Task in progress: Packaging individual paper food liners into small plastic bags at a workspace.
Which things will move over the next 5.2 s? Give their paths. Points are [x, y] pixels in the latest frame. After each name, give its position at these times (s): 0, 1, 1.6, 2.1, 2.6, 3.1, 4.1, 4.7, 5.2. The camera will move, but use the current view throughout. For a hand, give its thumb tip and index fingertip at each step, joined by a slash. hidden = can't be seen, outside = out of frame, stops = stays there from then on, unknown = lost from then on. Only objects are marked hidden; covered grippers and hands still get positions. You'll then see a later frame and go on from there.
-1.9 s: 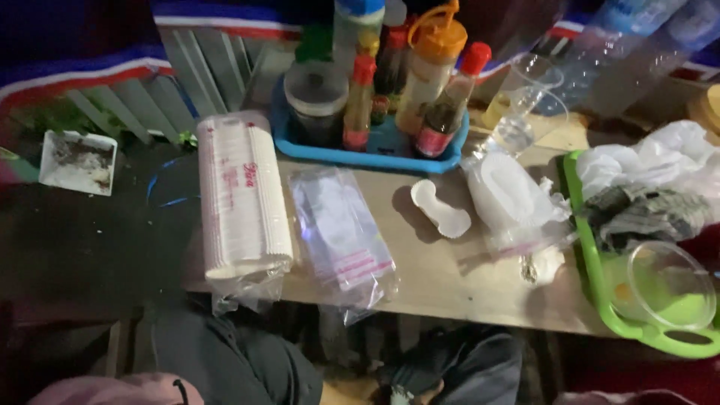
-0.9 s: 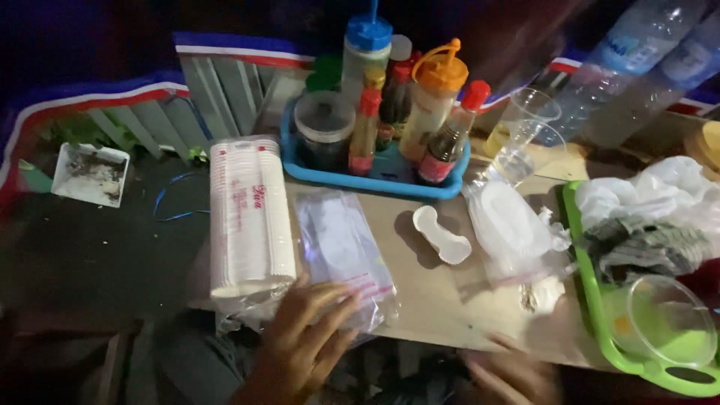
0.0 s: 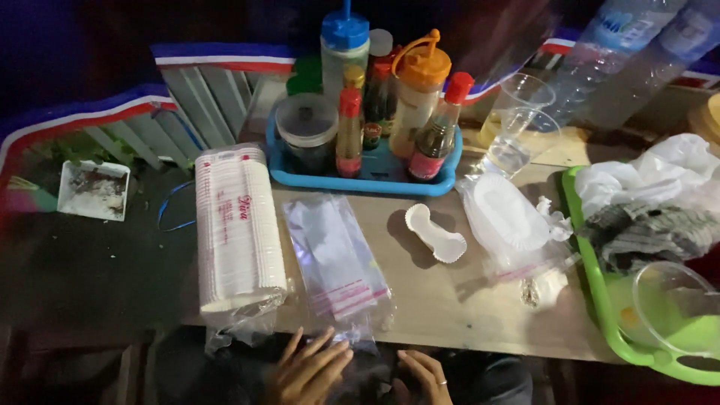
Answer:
clear plastic bag: [344, 301] [353, 308] [351, 308] [350, 316] [359, 330] [344, 306] stops
small stack of white paper liners: [434, 234] [434, 234] [434, 234] [434, 234] [434, 234] [434, 234] [426, 229] [423, 234] [413, 244]
left hand: [335, 374]/[350, 356] [347, 340]/[357, 339] [343, 356]/[362, 341] [373, 378]/[381, 373] [389, 384]/[389, 386] [341, 343]/[347, 334] [345, 335]/[353, 329] [342, 337]/[351, 329] [341, 339]/[351, 334]
right hand: [395, 377]/[401, 355] [370, 363]/[362, 345] [373, 364]/[362, 352] [368, 372]/[362, 349] [365, 363]/[349, 330] [438, 275]/[434, 264] [434, 241]/[439, 249] [433, 247]/[436, 252] [423, 258]/[419, 253]

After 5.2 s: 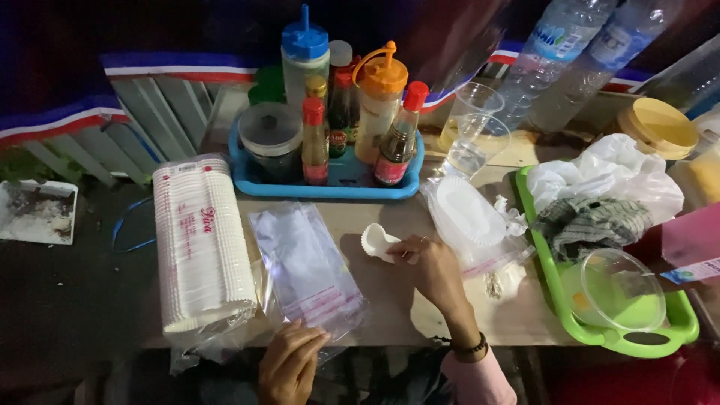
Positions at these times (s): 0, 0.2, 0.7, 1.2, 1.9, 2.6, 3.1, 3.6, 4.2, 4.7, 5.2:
clear plastic bag: [318, 306] [318, 308] [316, 308] [322, 311] [322, 312] [326, 315] [330, 318] [336, 329] [345, 334] [351, 346] [352, 349]
white oval paper liner: hidden hidden hidden [387, 319] [359, 330] [349, 322] [357, 337] [360, 345] [366, 350] [358, 357] [353, 356]
small stack of white paper liners: [385, 244] [384, 244] [399, 227] [393, 229] stops
left hand: [317, 342]/[327, 335] [315, 343]/[327, 336] [313, 342]/[324, 334] [314, 326]/[321, 311] [323, 338]/[334, 317] [328, 354]/[339, 327] [331, 349]/[345, 331] outside/[356, 361] [361, 396]/[371, 385] [343, 333]/[331, 287] [355, 334]/[344, 301]
right hand: [395, 257]/[390, 253] [394, 256]/[395, 254] [409, 247]/[413, 241] [401, 341]/[388, 337] [368, 354]/[351, 345] [356, 360]/[340, 338] [381, 354]/[399, 320] [372, 362]/[375, 331] [388, 343]/[383, 350] [375, 336]/[377, 341] [371, 334]/[377, 361]

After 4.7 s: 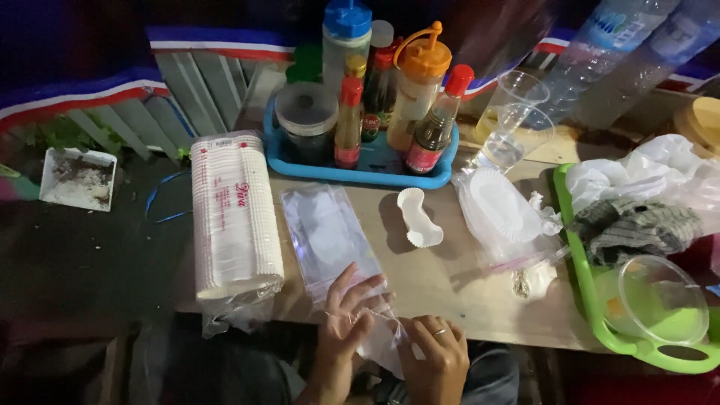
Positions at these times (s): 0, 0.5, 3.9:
clear plastic bag: [374, 328] [373, 332] [385, 312]
white oval paper liner: [380, 340] [374, 338] [375, 299]
left hand: [367, 315]/[356, 269] [380, 316]/[369, 283] unknown
right hand: [397, 321]/[398, 327] [393, 319]/[396, 346] [395, 357]/[378, 328]

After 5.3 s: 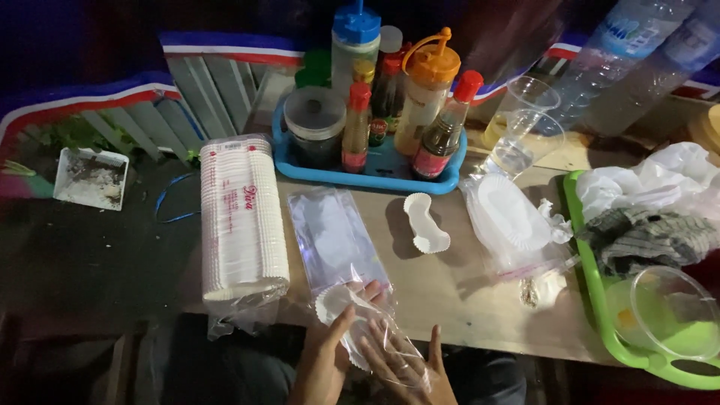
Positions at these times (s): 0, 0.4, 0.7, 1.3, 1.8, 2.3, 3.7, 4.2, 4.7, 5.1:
clear plastic bag: [367, 331] [363, 338] [354, 327] [372, 334] [365, 334] [355, 321] [368, 319] stops
white oval paper liner: [347, 322] [343, 324] [344, 319] [356, 324] [349, 325] [342, 313] [358, 304] [360, 305] [359, 311] [365, 314]
left hand: [351, 304]/[365, 280] [352, 301]/[360, 281] [346, 298]/[345, 279] [335, 297]/[362, 270] [341, 286]/[352, 274] [361, 300]/[353, 281] [359, 311]/[350, 279] [374, 315]/[368, 298] [372, 307]/[365, 294] [353, 298]/[349, 314]
right hand: [371, 376]/[362, 340] [374, 369]/[363, 344] [372, 380]/[365, 349] [379, 373]/[376, 340] [385, 369]/[374, 350] [382, 372]/[373, 344] [390, 375]/[379, 345] [394, 371]/[378, 344] [398, 383]/[389, 351] [438, 382]/[430, 368]

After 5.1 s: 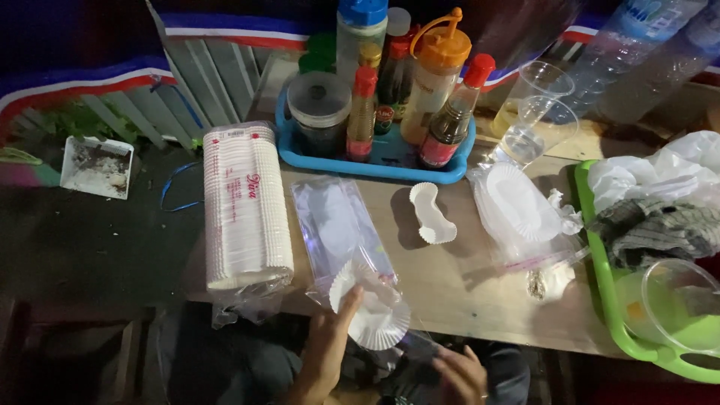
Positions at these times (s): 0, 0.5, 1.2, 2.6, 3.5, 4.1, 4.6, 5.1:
clear plastic bag: [371, 315] [390, 343] [390, 352] [386, 302] [395, 305] [383, 304] [404, 298] [522, 206]
white oval paper liner: [369, 306] [389, 340] [388, 358] [387, 291] [395, 299] [383, 294] [403, 288] [522, 197]
left hand: [357, 289]/[352, 305] [390, 318]/[389, 302] [386, 313]/[385, 327] [379, 322]/[370, 303] [380, 317]/[381, 303] [387, 321]/[379, 300] [381, 324]/[384, 319] [342, 345]/[354, 338]
right hand: [442, 374]/[434, 359] [408, 325]/[404, 318] [413, 312]/[414, 331] [410, 323]/[425, 287] [415, 321]/[430, 292] [407, 327]/[427, 297] [435, 321]/[447, 319] [574, 222]/[559, 200]

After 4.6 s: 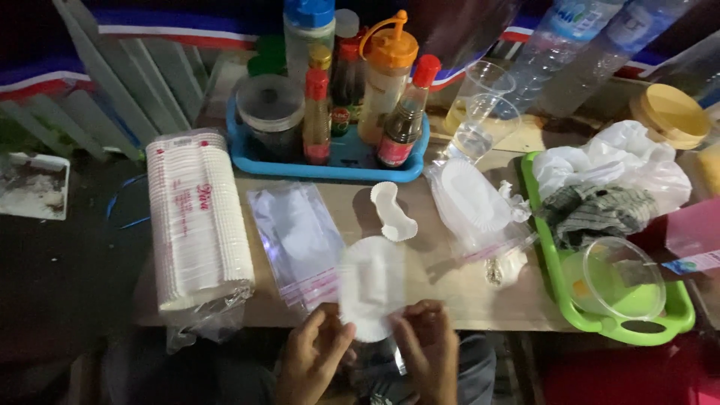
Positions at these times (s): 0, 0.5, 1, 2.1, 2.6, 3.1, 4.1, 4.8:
clear plastic bag: [372, 297] [476, 198] [468, 207] stops
white oval paper liner: [371, 288] [476, 190] [465, 198] stops
small stack of white paper liners: [393, 213] [393, 213] [393, 213] [394, 214] [355, 299] [363, 315] [366, 321] [358, 321]
left hand: [350, 326]/[354, 321] [314, 352]/[326, 343] [299, 345]/[310, 334] [293, 313]/[303, 300] [344, 325]/[332, 273] [355, 334]/[354, 285] [356, 334]/[361, 292] [367, 347]/[357, 286]
right hand: [404, 317]/[415, 314] [523, 211]/[509, 191] [509, 211]/[492, 196] [409, 249]/[399, 239] [383, 348]/[366, 340] [372, 325]/[364, 326] [370, 324]/[368, 327] [363, 335]/[363, 334]

